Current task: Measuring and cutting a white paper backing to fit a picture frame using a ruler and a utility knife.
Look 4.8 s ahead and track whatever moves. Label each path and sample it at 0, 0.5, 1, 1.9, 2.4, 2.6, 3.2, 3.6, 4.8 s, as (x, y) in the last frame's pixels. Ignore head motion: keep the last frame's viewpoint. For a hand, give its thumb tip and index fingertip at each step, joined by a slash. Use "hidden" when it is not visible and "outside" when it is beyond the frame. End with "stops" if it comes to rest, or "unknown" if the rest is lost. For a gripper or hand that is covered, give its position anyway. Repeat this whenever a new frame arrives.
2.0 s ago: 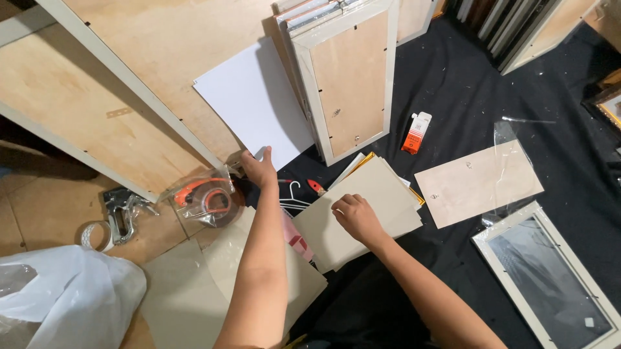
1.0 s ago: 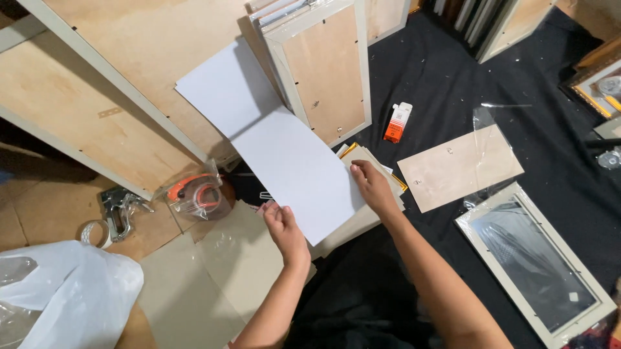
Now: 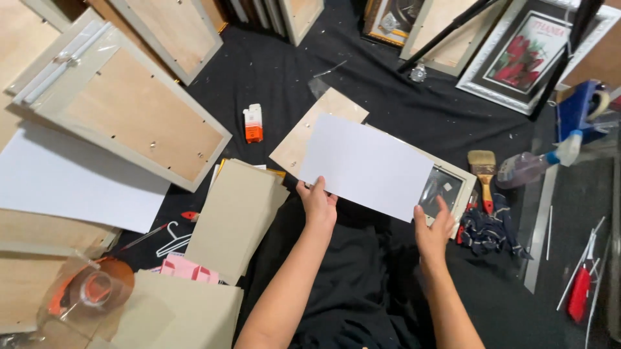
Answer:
white paper backing sheet: (367, 167) (402, 183) (407, 188) (411, 194) (414, 196) (414, 196) (410, 194) (401, 192) (427, 177)
left hand: (320, 172)/(302, 174) (370, 189)/(361, 170) (392, 189)/(391, 188) (399, 202)/(385, 187) (400, 211)/(388, 190) (400, 211)/(387, 190) (410, 210)/(382, 180) (397, 203)/(376, 190) (400, 192)/(395, 192)
right hand: (418, 209)/(438, 197) (435, 196)/(428, 193) (432, 192)/(408, 195) (447, 197)/(430, 195) (412, 195)/(430, 197) (413, 195)/(432, 197) (413, 192)/(434, 193) (431, 195)/(434, 193) (462, 199)/(436, 199)

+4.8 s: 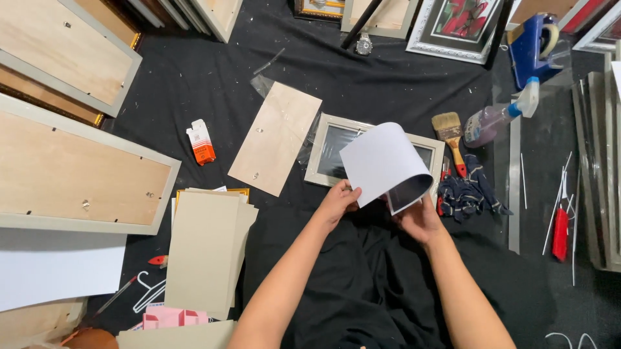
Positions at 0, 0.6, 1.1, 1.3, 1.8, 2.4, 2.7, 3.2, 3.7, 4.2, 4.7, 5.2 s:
white paper backing sheet: (386, 165) (387, 170) (381, 159) (377, 155) (375, 159) (379, 161) (369, 156) stops
left hand: (362, 189)/(358, 188) (322, 172)/(319, 164) (293, 173)/(293, 164) (299, 173)/(299, 161) (302, 173)/(304, 165) (317, 174)/(307, 170) (307, 168)/(301, 159) (303, 159)/(298, 157) (295, 156)/(298, 157) (304, 167)/(300, 164) (312, 171)/(308, 156) (330, 188)/(332, 171)
right hand: (426, 180)/(401, 185) (434, 188)/(443, 182) (431, 176)/(438, 172) (429, 175)/(434, 174) (418, 187)/(430, 181) (425, 183)/(439, 175) (415, 184)/(430, 173) (412, 180)/(429, 169) (429, 173)/(432, 167) (420, 186)/(427, 177) stops

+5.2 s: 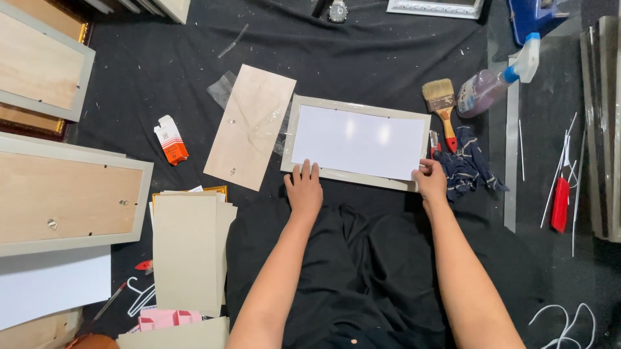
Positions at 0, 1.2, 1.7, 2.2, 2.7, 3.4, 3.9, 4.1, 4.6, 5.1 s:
white paper backing sheet: (358, 143) (358, 143) (358, 143) (358, 143) (358, 143) (358, 143) (358, 143) (358, 143) (358, 140) (398, 142)
left hand: (315, 182)/(315, 164) (321, 181)/(326, 160) (336, 180)/(344, 167) (359, 163)/(363, 135) (357, 163)/(356, 134) (330, 188)/(321, 174) (318, 198)/(311, 190) (308, 195)/(298, 189) (309, 186)/(295, 179) (373, 219)/(357, 222)
right hand: (414, 172)/(421, 162) (412, 175)/(420, 163) (410, 172)/(420, 164) (410, 171)/(418, 157) (413, 170)/(418, 156) (417, 175)/(424, 165) (438, 181)/(438, 172) (432, 178)/(431, 171) (406, 171)/(413, 166) (450, 164)/(452, 155)

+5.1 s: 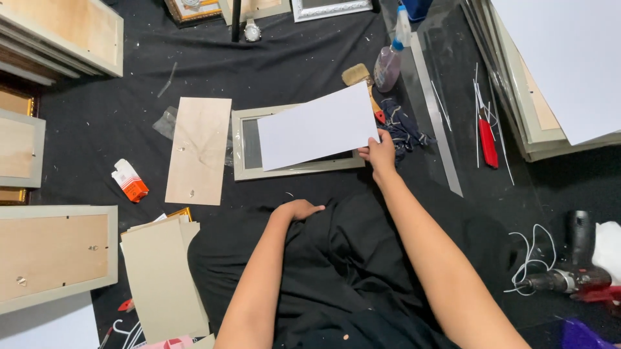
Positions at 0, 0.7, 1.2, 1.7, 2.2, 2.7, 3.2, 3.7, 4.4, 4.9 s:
white paper backing sheet: (318, 129) (366, 137) (348, 133) (354, 132) (359, 127) (370, 127) (378, 122) (383, 111) (376, 125) (374, 127)
long metal ruler: (436, 112) (436, 112) (436, 112) (424, 114) (423, 116) (428, 108) (432, 104) (432, 102) (426, 102) (427, 100)
left hand: (324, 205)/(315, 214) (324, 147)/(314, 150) (309, 146)/(308, 148) (319, 145)/(312, 143) (325, 141)/(318, 138) (338, 141)/(327, 141) (348, 140)/(326, 152) (429, 109)/(431, 89) (429, 123)/(426, 94) (424, 126)/(424, 95)
right hand: (373, 138)/(375, 130) (434, 157)/(441, 154) (416, 146)/(410, 138) (434, 146)/(446, 141) (430, 150)/(446, 150) (446, 150)/(456, 146) (439, 153)/(451, 145) (444, 137)/(455, 131) (429, 144)/(442, 133) (437, 141)/(444, 133)

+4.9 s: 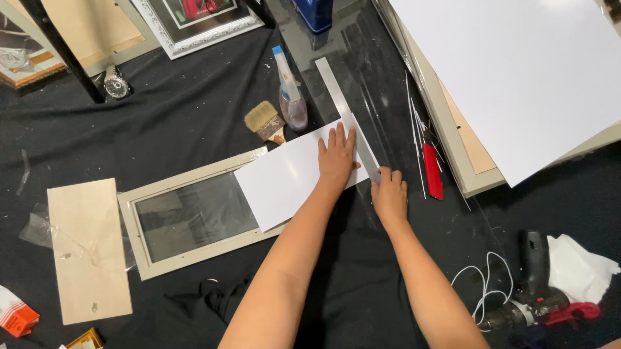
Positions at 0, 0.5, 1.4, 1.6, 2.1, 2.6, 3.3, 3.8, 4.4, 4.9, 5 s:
long metal ruler: (355, 136) (356, 134) (358, 134) (358, 134) (358, 135) (359, 136) (362, 146) stops
red utility knife: (432, 168) (432, 168) (432, 168) (432, 168) (432, 168) (432, 168) (404, 152) (364, 124) (365, 128) (376, 150) (378, 154)
right hand: (375, 186)/(382, 173) (377, 190)/(383, 174) (380, 192)/(386, 178) (381, 191)/(386, 178) (381, 191)/(386, 178) (380, 191)/(385, 179) (402, 162)/(406, 155) (364, 132)/(367, 125) (366, 139)/(369, 131) (376, 159)/(379, 151) (378, 163)/(380, 155)

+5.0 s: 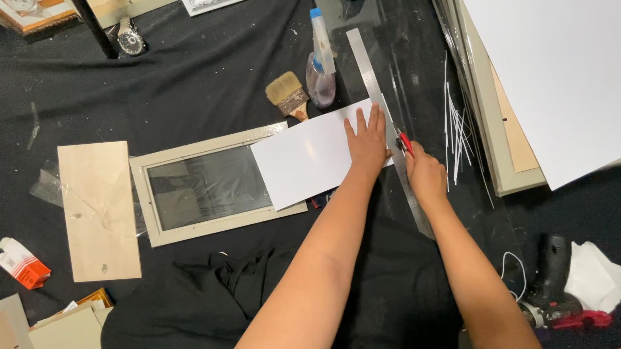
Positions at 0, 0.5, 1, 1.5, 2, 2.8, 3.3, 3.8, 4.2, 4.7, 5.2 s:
red utility knife: (406, 144) (419, 175) (412, 125) (396, 111) (405, 136) (422, 182) (405, 112) (397, 115) (405, 139) (415, 162) (426, 185)
right hand: (408, 155)/(410, 146) (422, 188)/(424, 178) (410, 135)/(414, 127) (397, 122)/(400, 114) (407, 148)/(408, 141) (424, 191)/(426, 183) (403, 120)/(407, 115) (397, 126)/(400, 120) (407, 149)/(409, 141) (417, 172)/(420, 164) (427, 196)/(429, 188)

